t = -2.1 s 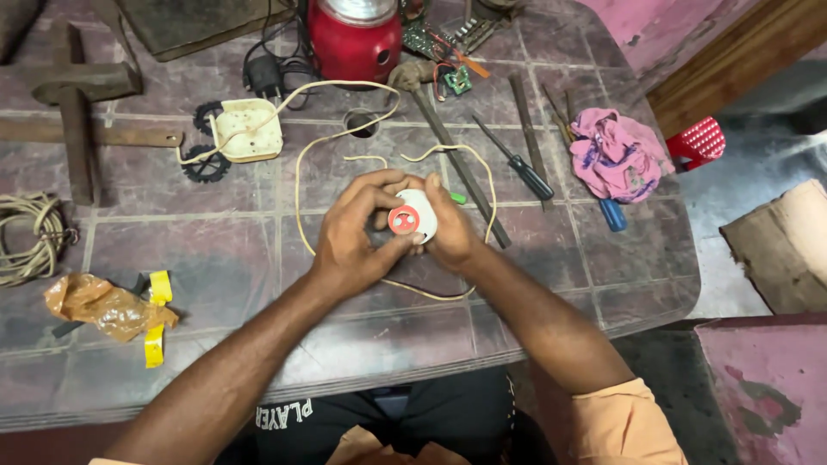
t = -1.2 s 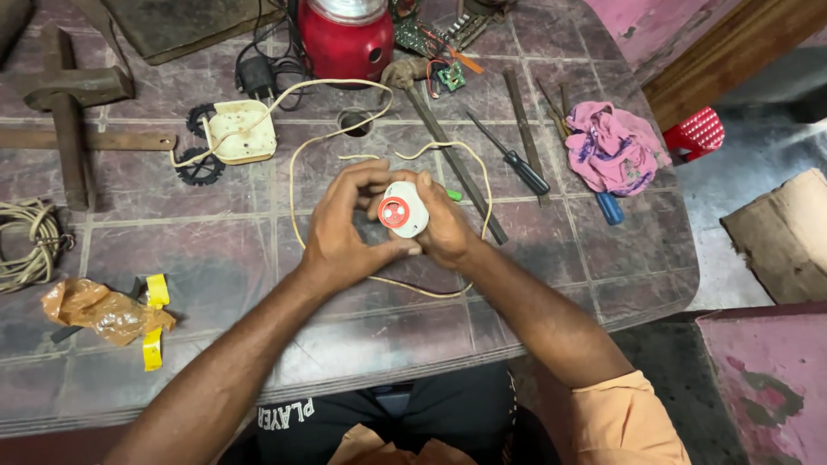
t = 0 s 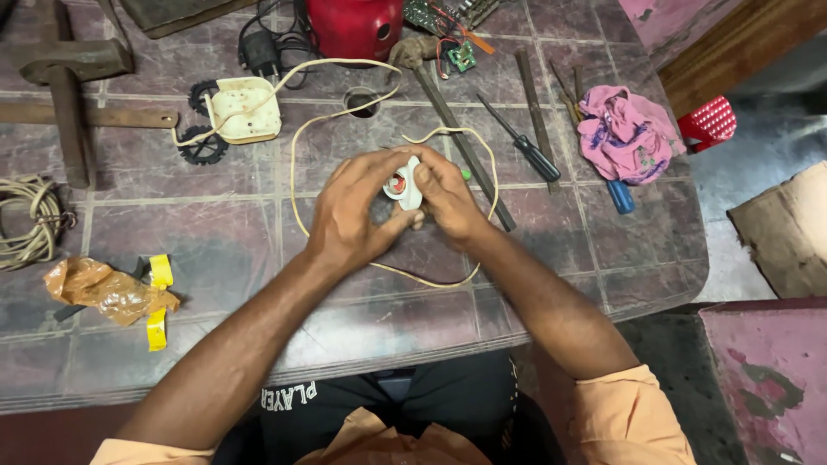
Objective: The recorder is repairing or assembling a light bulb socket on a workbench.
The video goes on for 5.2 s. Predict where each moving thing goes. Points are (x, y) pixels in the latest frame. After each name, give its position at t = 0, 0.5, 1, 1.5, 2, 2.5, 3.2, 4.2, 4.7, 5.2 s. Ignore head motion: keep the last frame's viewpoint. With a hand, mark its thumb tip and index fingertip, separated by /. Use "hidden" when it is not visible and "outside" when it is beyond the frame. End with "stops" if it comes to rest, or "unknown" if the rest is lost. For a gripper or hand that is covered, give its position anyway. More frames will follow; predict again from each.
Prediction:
white round bulb holder cover: (407, 183) (381, 165) (328, 146) (307, 154) stops
red bulb socket core with metal collar: (397, 185) (415, 164) (427, 142) (359, 146) (354, 147) (366, 156) (380, 164) (382, 174) (403, 193) (403, 197)
green-handled screwdriver: (464, 174) hidden hidden hidden hidden (446, 178) (477, 136) (479, 168) (431, 190) (440, 195)
left hand: (414, 216)/(405, 154) (383, 194)/(374, 135) (370, 186)/(356, 141) (366, 160)/(351, 129) (351, 159)/(350, 130) (365, 169)/(363, 140) (382, 185)/(373, 151) (389, 189)/(377, 157) (408, 212)/(391, 181) (415, 218)/(389, 190)
right hand: (427, 166)/(396, 153) (420, 168)/(412, 153) (447, 142)/(429, 139) (442, 151)/(427, 143) (446, 181)/(432, 157) (455, 188)/(452, 169) (498, 132)/(495, 118) (491, 154)/(480, 134) (413, 196)/(402, 186) (412, 200)/(401, 184)

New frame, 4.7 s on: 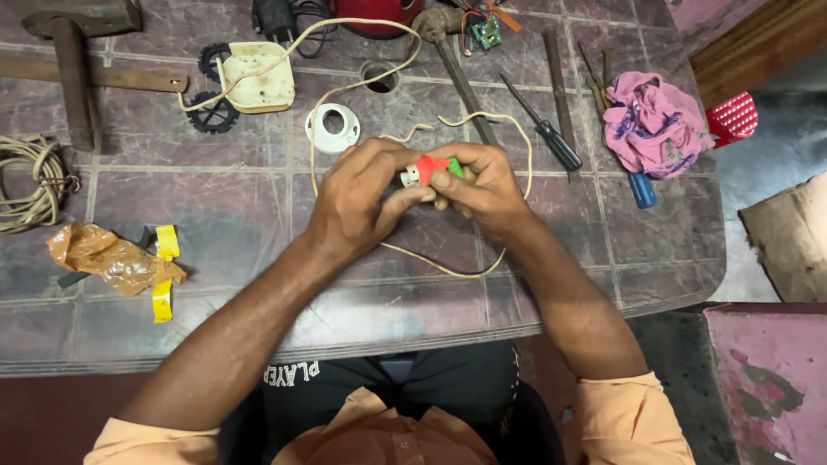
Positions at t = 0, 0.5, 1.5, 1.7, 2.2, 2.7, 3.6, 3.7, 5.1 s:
red bulb socket core with metal collar: (424, 172) (424, 176) (418, 193) (422, 187) (434, 175) (428, 180) (436, 171) (439, 167) (422, 167)
green-handled screwdriver: (456, 171) (468, 178) (458, 195) (461, 193) (467, 190) (473, 186) (476, 178) (485, 170) (480, 178)
left hand: (430, 194)/(414, 159) (436, 201)/(410, 168) (441, 210)/(429, 176) (441, 207)/(429, 168) (432, 198)/(419, 159) (430, 197)/(419, 168) (432, 193)/(420, 160) (425, 185)/(420, 153) (421, 187)/(413, 151)
right hand: (433, 176)/(421, 164) (433, 181)/(422, 162) (439, 182)/(414, 176) (442, 175)/(420, 172) (458, 164)/(433, 164) (444, 185)/(418, 168) (451, 188)/(434, 153) (457, 177)/(445, 145) (434, 186)/(429, 147)

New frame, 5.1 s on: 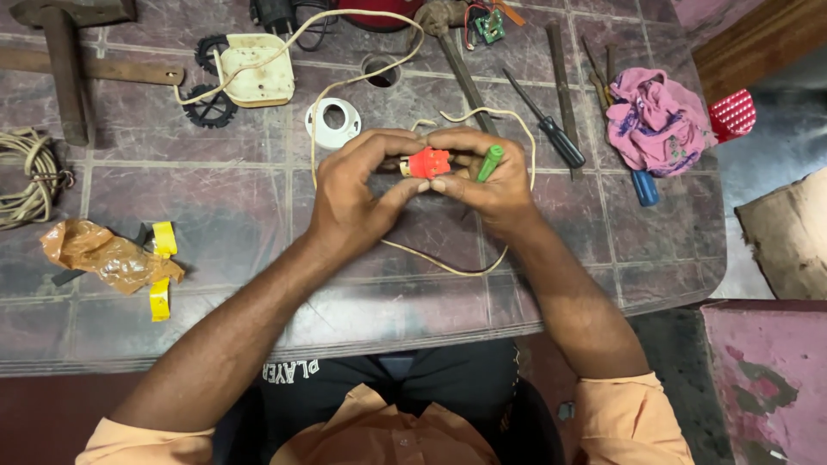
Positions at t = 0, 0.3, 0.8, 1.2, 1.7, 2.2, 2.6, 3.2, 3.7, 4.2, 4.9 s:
red bulb socket core with metal collar: (425, 163) (408, 148) (400, 145) (400, 149) (402, 152) (403, 152) (398, 151) (404, 162) stops
green-handled screwdriver: (483, 174) (479, 170) (506, 167) (495, 182) (475, 185) (475, 180) (503, 164) (482, 175) (474, 184) (515, 157) (496, 165)
left hand: (423, 183)/(416, 146) (412, 169)/(393, 127) (417, 170)/(395, 135) (419, 173)/(392, 140) (424, 179)/(392, 147) (427, 178)/(392, 151) (426, 178)/(385, 151) (426, 190)/(392, 153) (423, 184)/(395, 151) (408, 173)/(396, 143) (407, 173)/(395, 145)
right hand: (437, 182)/(432, 142) (471, 144)/(447, 136) (481, 157)/(497, 153) (470, 170)/(481, 169) (447, 171)/(460, 167) (450, 170)/(462, 161) (483, 161)/(493, 149) (456, 174)/(470, 160) (454, 177)/(464, 162) (520, 156)/(516, 139) (490, 167)/(486, 153)

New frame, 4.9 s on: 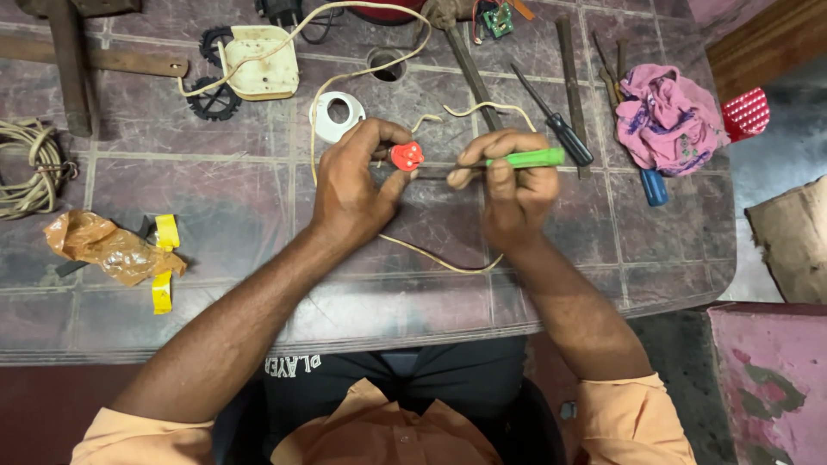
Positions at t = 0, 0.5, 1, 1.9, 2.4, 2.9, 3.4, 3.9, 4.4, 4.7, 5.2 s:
green-handled screwdriver: (503, 161) (504, 160) (500, 159) (510, 159) (463, 129) (519, 121) (501, 185) (475, 177) (490, 189) (482, 184) (468, 180)
left hand: (412, 169)/(400, 140) (410, 170)/(400, 143) (411, 176)/(402, 145) (409, 172)/(399, 146) (416, 163)/(407, 136) (389, 134)/(404, 148) (389, 139)/(404, 146) (393, 142)/(406, 149) (393, 142)/(407, 150) stops
right hand: (496, 164)/(492, 149) (501, 160)/(501, 143) (465, 156)/(483, 142) (480, 164)/(497, 138) (472, 147)/(481, 115) (493, 141)/(521, 94) (481, 178)/(517, 171) (455, 173)/(469, 161) (457, 176)/(470, 165) (457, 172)/(465, 163) (450, 171)/(455, 163)

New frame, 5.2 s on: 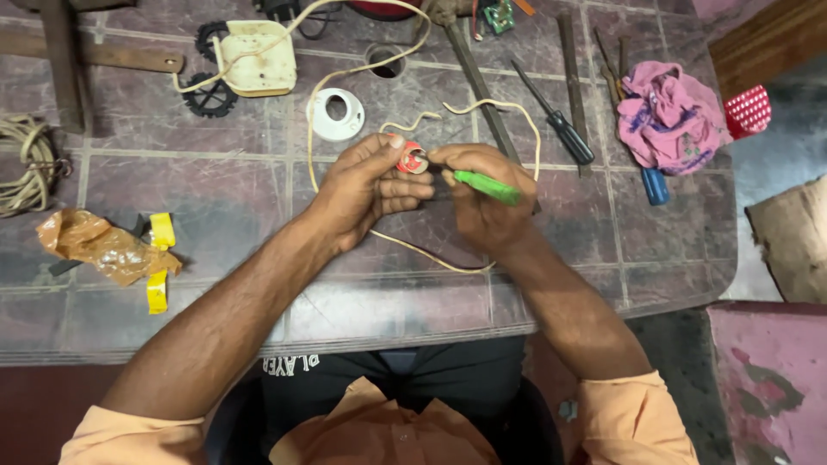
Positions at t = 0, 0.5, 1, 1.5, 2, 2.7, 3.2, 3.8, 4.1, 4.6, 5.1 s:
green-handled screwdriver: (468, 178) (474, 186) (482, 176) (479, 174) (470, 180) (476, 175) (477, 185) (479, 188) (505, 186) (519, 172) (512, 168)
left hand: (396, 142)/(409, 153) (400, 145)/(412, 155) (397, 143)/(412, 156) (395, 144)/(410, 157) (397, 144)/(413, 161) (396, 143)/(410, 158) (392, 141)/(409, 147) (397, 145)/(412, 155) (405, 149)/(414, 150) (420, 174)/(411, 139) (423, 174)/(411, 136)
right hand: (449, 168)/(455, 160) (440, 168)/(458, 160) (448, 165)/(462, 162) (447, 167)/(459, 160) (439, 167)/(449, 162) (446, 167)/(458, 161) (443, 178)/(456, 174) (441, 176)/(454, 172) (467, 175)/(480, 171) (483, 165)/(494, 154) (479, 164)/(492, 151)

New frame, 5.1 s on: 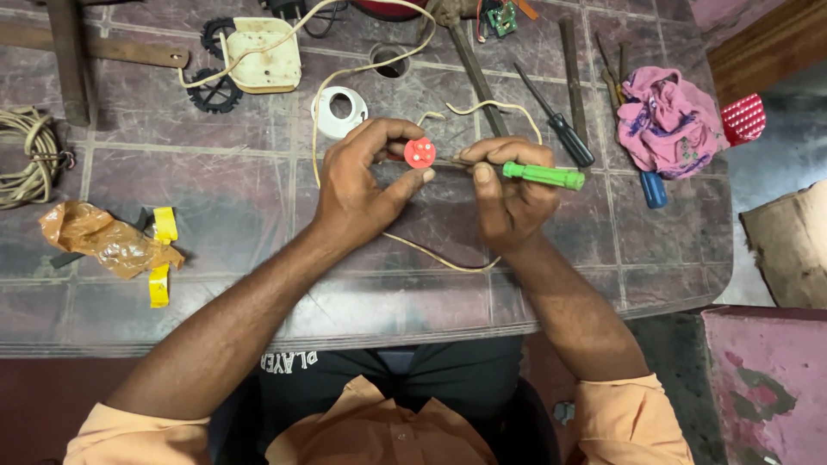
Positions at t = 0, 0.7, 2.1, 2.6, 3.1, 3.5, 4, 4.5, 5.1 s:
green-handled screwdriver: (517, 171) (510, 170) (472, 180) (501, 161) (502, 152) (500, 151) (499, 155) (494, 163) (468, 174)
left hand: (427, 175)/(417, 136) (423, 159)/(419, 137) (414, 150)/(431, 154) (408, 147)/(418, 136) (425, 173)/(422, 135) (426, 174)/(421, 140) (430, 175)/(424, 142) (428, 169)/(428, 143) (405, 141)/(420, 176)
right hand: (484, 166)/(497, 153) (484, 146)/(486, 137) (426, 172)/(439, 144) (481, 157)/(466, 121) (483, 141)/(466, 120) (482, 142)/(463, 121) (476, 148)/(467, 127) (469, 152)/(463, 134) (430, 175)/(433, 143)

